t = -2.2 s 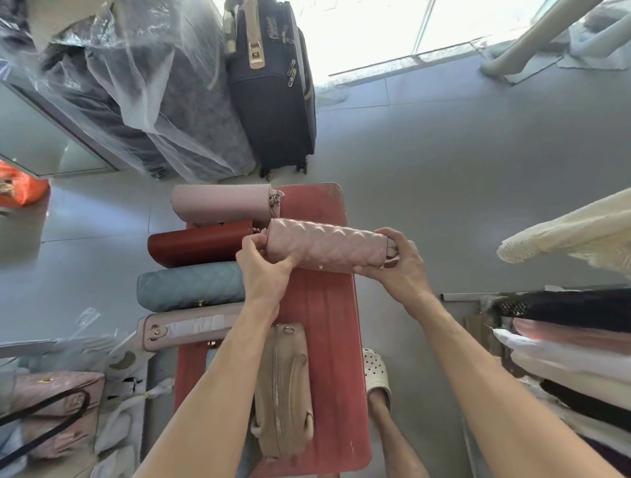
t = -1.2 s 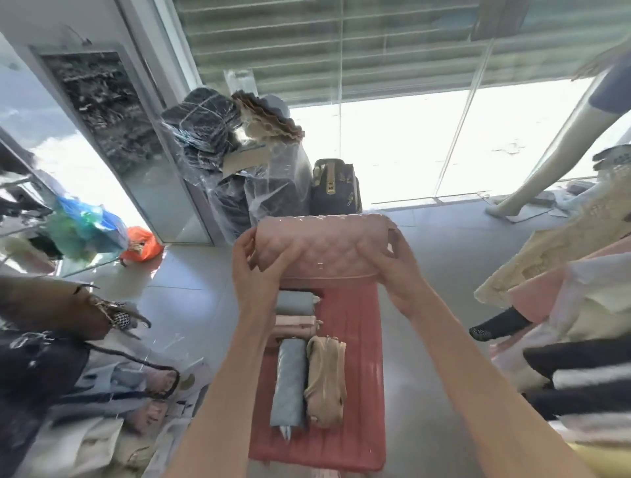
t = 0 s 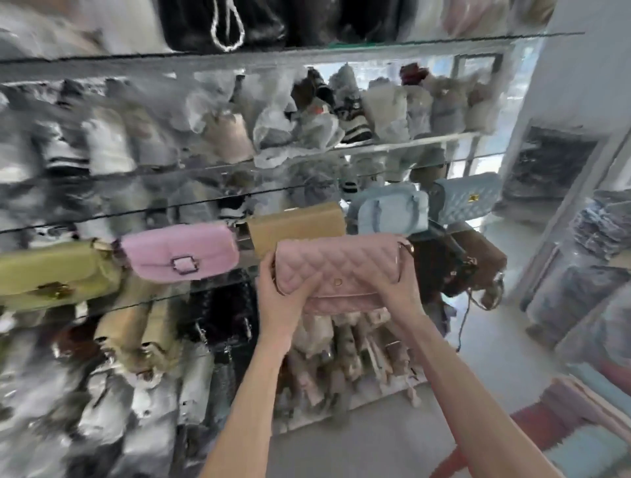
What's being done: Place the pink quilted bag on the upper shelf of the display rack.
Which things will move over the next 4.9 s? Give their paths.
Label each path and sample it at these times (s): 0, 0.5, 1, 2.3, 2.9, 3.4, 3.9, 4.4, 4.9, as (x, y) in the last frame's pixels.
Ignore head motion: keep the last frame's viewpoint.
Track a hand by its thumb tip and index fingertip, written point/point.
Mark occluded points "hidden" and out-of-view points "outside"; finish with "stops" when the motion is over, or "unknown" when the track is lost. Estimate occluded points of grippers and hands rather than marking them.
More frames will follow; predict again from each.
pink quilted bag: (338, 273) (129, 316) outside outside outside outside outside outside hidden
left hand: (323, 276)/(286, 246) (18, 335)/outside outside outside outside outside outside outside (100, 464)/(144, 390)
right hand: (350, 271)/(385, 242) (81, 305)/(109, 263) outside outside outside outside outside outside (135, 477)/(191, 450)

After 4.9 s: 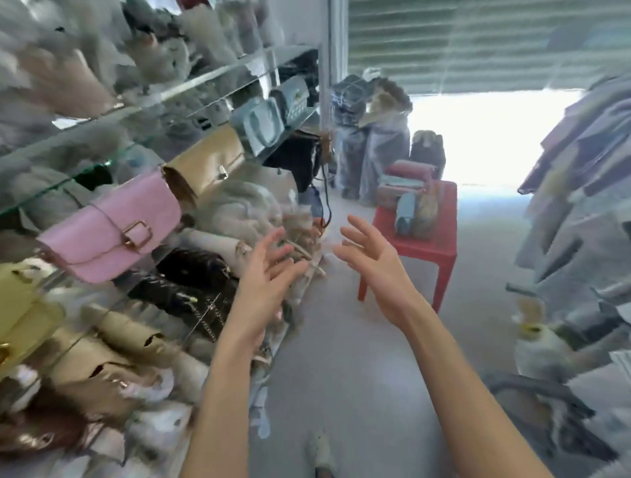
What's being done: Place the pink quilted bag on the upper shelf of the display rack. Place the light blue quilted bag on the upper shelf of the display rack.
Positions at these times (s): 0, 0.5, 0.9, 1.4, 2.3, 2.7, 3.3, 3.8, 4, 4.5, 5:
light blue quilted bag: (405, 213) (405, 213) (405, 213) (405, 213) (406, 208) (402, 208) (393, 218) (387, 199) (386, 176) (375, 120) (309, 150)
left hand: (310, 264)/(287, 229) (403, 175)/(402, 159) (423, 162)/(424, 156) (421, 165)/(420, 162) (411, 203)/(402, 196) (404, 198)/(393, 198) (387, 209)/(376, 211) (379, 195)/(367, 196) (374, 171)/(363, 175) (356, 117)/(335, 120) (275, 158)/(240, 165)
right hand: (332, 249)/(344, 218) (412, 172)/(431, 165) (434, 158)/(449, 156) (423, 160)/(430, 157) (403, 216)/(410, 223) (405, 219)/(415, 222) (396, 223)/(407, 227) (394, 208)/(404, 209) (396, 182)/(405, 188) (388, 123)/(389, 125) (325, 148)/(317, 141)

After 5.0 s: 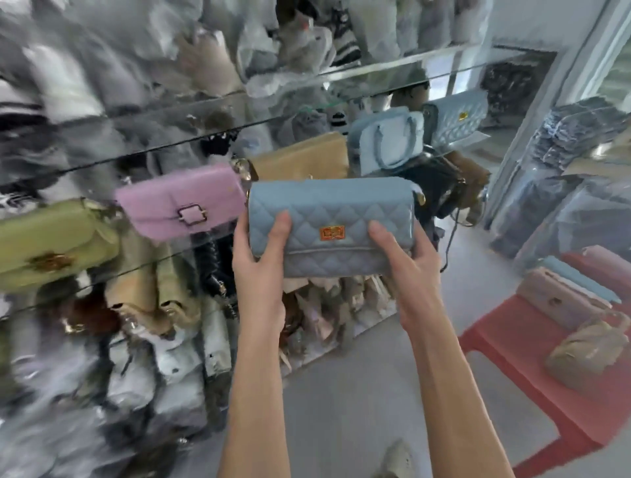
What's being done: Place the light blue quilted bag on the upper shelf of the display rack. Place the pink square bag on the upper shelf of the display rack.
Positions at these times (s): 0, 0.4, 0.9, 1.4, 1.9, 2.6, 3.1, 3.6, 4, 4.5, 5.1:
light blue quilted bag: (330, 226) (62, 250) outside outside outside outside outside hidden hidden hidden hidden
left hand: (288, 214)/(260, 202) outside outside outside outside outside outside (287, 250)/(279, 227) (509, 293)/(503, 262) (584, 242)/(579, 229) (601, 251)/(603, 239)
right hand: (370, 226)/(384, 206) (120, 235)/(159, 190) outside outside outside outside outside (326, 254)/(332, 245) (535, 292)/(545, 287) (590, 254)/(596, 251) (616, 262)/(619, 261)

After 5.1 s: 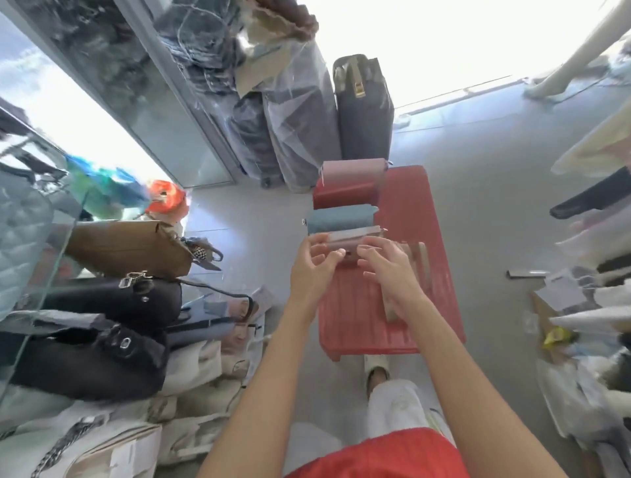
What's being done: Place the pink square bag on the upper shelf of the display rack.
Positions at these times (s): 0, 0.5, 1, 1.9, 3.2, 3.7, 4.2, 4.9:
pink square bag with gold clasp: (347, 242) (348, 241) (346, 248) (347, 229) (227, 253) outside hidden hidden
left hand: (341, 252)/(331, 237) (342, 239)/(329, 227) (335, 247)/(314, 238) (341, 233)/(311, 224) (181, 293)/(101, 320) unknown
right hand: (361, 249)/(361, 242) (369, 230)/(377, 225) (369, 238)/(387, 238) (377, 221)/(389, 214) (262, 221)/(272, 138) unknown

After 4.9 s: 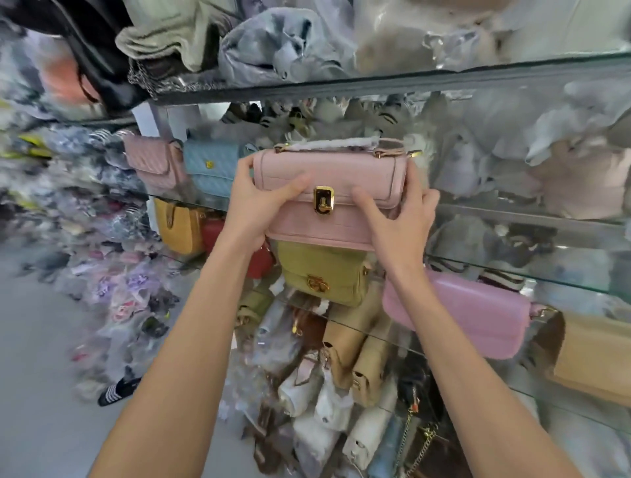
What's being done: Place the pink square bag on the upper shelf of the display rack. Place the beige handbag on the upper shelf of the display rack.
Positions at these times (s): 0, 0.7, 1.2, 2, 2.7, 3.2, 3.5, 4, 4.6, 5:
pink square bag with gold clasp: (328, 197) (319, 178) stops
left hand: (307, 180)/(271, 155) (300, 164)/(280, 147) (298, 196)/(273, 162) (444, 328)/(441, 309) unknown
right hand: (355, 189)/(407, 160) (326, 180)/(376, 148) (326, 184)/(385, 153) (486, 351)/(537, 336) unknown

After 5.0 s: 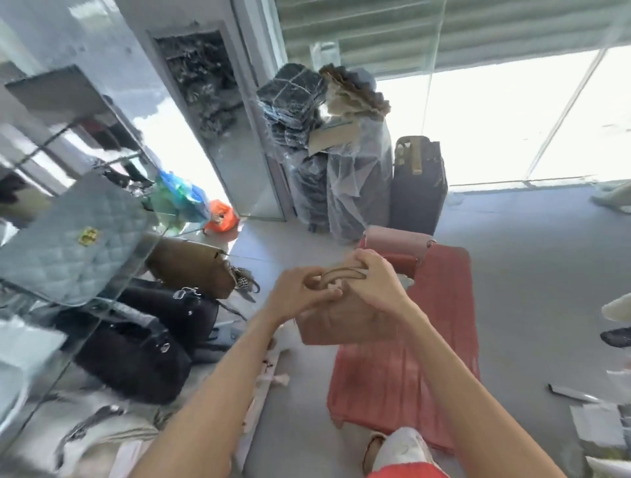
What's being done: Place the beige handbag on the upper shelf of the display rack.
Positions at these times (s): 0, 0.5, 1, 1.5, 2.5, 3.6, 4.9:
beige handbag: (343, 311) (245, 369) (169, 382) outside hidden hidden hidden
left hand: (342, 291)/(332, 287) (186, 349)/(182, 348) (77, 446)/(44, 398) outside unknown
right hand: (347, 283)/(343, 273) (263, 394)/(266, 306) (182, 380)/(194, 303) outside unknown

